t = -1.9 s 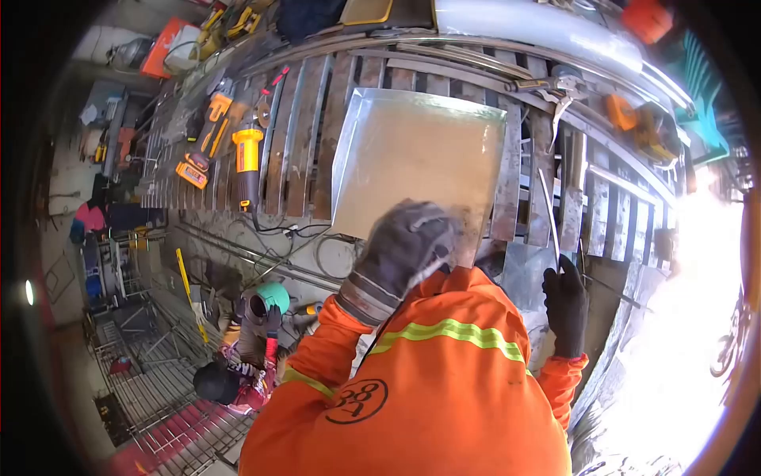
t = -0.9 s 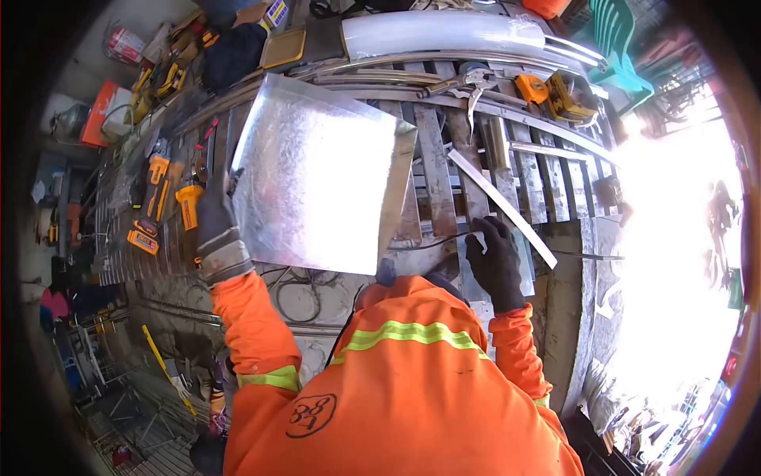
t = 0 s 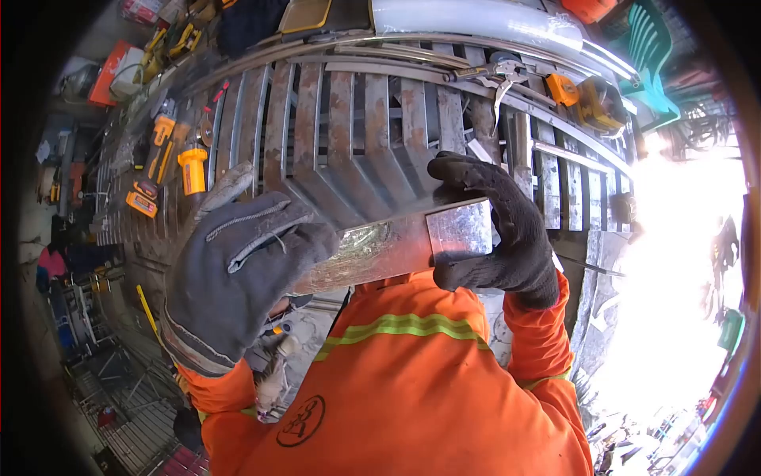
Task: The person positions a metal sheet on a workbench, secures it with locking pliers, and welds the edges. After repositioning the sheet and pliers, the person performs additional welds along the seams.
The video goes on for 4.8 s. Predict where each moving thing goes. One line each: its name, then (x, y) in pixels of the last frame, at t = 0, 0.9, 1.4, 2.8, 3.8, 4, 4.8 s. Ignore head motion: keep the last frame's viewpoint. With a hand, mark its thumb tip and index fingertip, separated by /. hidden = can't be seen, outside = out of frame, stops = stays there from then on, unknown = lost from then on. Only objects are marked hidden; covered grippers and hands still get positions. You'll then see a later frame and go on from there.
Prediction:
folded galvanized sheet metal tray: (375, 238) (407, 213) (411, 215) (450, 194) (445, 180) (434, 167) (444, 162)
locking pliers: (493, 75) (493, 75) (493, 75) (493, 75) (508, 67) (532, 79) (487, 246)
left hand: (292, 255)/(311, 234) (367, 247)/(386, 154) (366, 237)/(391, 168) (414, 195)/(388, 146) (388, 170)/(397, 133) (381, 161)/(390, 123) (392, 163)/(411, 124)
right hand: (439, 291)/(447, 168) (421, 256)/(440, 157) (414, 254)/(442, 157) (510, 95)/(517, 89) (487, 73)/(497, 65) (518, 76)/(517, 72) (481, 328)/(475, 249)

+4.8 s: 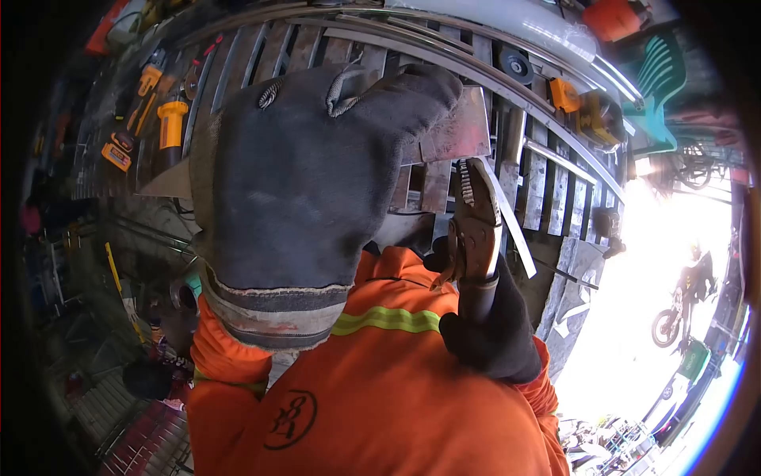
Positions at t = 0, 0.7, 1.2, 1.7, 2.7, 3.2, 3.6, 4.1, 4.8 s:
folded galvanized sheet metal tray: (440, 137) (445, 143) (464, 138) (463, 140) (325, 159) (337, 138) (455, 78) (497, 93) (509, 79)
locking pliers: (473, 236) (466, 240) (454, 229) (454, 214) (466, 216) (470, 238) (501, 248) (547, 230) (586, 183)
left hand: (381, 129)/(410, 90) (379, 137)/(406, 98) (383, 142)/(414, 106) (376, 140)/(413, 102) (152, 233)/(127, 224) (180, 140)/(197, 108) outside (526, 16)/outside outside
right hand: (451, 322)/(456, 238) (448, 323)/(455, 236) (436, 308)/(449, 223) (424, 273)/(446, 208) (434, 267)/(444, 207) (423, 280)/(429, 213) (451, 237)/(438, 224) (500, 214)/(485, 207) (551, 190)/(539, 163)

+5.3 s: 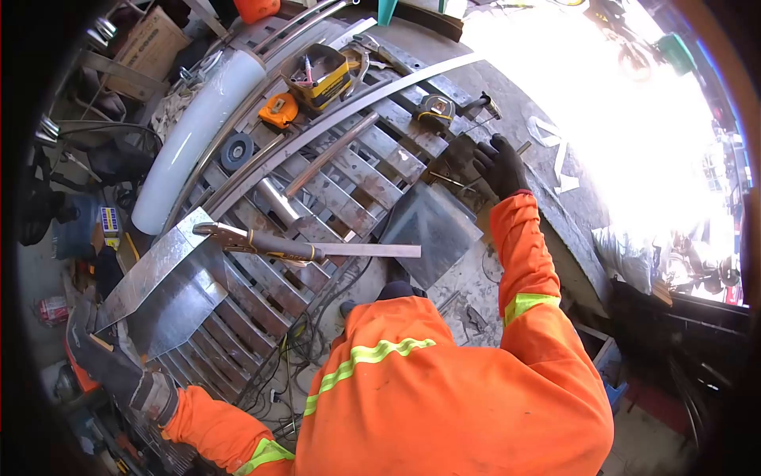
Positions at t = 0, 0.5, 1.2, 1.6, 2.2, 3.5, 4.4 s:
folded galvanized sheet metal tray: (167, 289) (165, 293) (160, 295) (158, 313) (159, 302) (152, 302) (150, 311)
locking pliers: (256, 242) (254, 256) (237, 254) (208, 292) (206, 297) (197, 296) (197, 298)
welding electrode holder with rod: hidden hidden (561, 220) (421, 385) (341, 384) (366, 391) (405, 442)
left hand: (103, 307)/(83, 299) (98, 327)/(80, 320) (117, 309)/(88, 296) (108, 299)/(89, 293) (90, 290)/(87, 281) (112, 286)/(86, 275) (113, 297)/(83, 288)
right hand: (493, 134)/(482, 135) (471, 108)/(473, 105) (552, 212)/(558, 191) (381, 430)/(448, 331) (334, 414)/(343, 383) (355, 417)/(365, 384) (364, 467)/(392, 406)

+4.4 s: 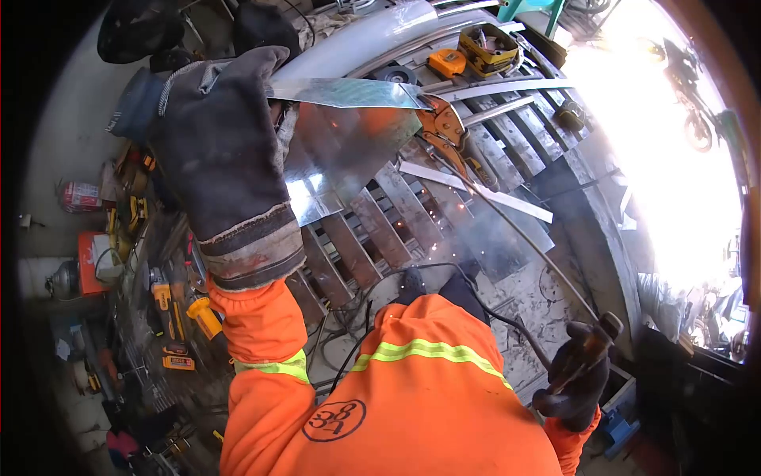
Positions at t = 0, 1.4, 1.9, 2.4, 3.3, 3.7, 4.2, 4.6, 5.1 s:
folded galvanized sheet metal tray: (339, 137) (363, 123) stops
locking pliers: (452, 137) (478, 127) stops
welding electrode holder with rod: (587, 353) (571, 280) (571, 269) (569, 266) (600, 263) (578, 267) (576, 261) (581, 272) (573, 268)
left hand: (269, 105)/(260, 48) (301, 94)/(280, 58) (291, 99)/(273, 59) (290, 90)/(249, 59) (284, 97)/(290, 48) (294, 92)/(289, 50) (292, 90)/(287, 52) (284, 101)/(272, 53) (291, 93)/(284, 50)
right hand: (529, 400)/(572, 321) (519, 344)/(549, 255) (524, 338)/(545, 248) (525, 332)/(543, 244) (541, 344)/(552, 267) (528, 341)/(554, 243) (532, 330)/(542, 260) (531, 339)/(555, 247) (523, 339)/(550, 239)

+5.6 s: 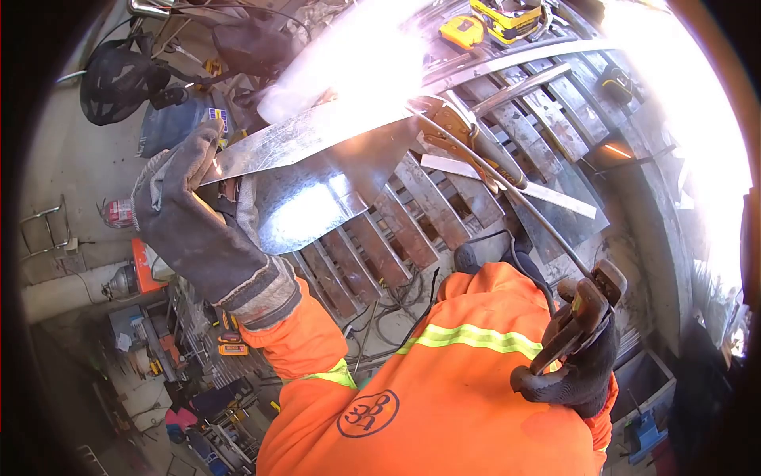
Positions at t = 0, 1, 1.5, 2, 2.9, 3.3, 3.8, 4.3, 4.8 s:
left hand: (235, 159)/(201, 130) (235, 149)/(197, 135) (242, 144)/(203, 126) (236, 141)/(201, 128) (225, 150)/(197, 135) (227, 150)/(194, 133) (236, 141)/(204, 127) (225, 149)/(197, 131) (226, 147)/(199, 132)
right hand: (517, 377)/(562, 277) (515, 380)/(560, 276) (515, 377)/(564, 275) (513, 372)/(557, 274) (509, 384)/(549, 292) (511, 376)/(551, 288) (513, 378)/(567, 274) (510, 380)/(554, 281) (514, 378)/(560, 284)

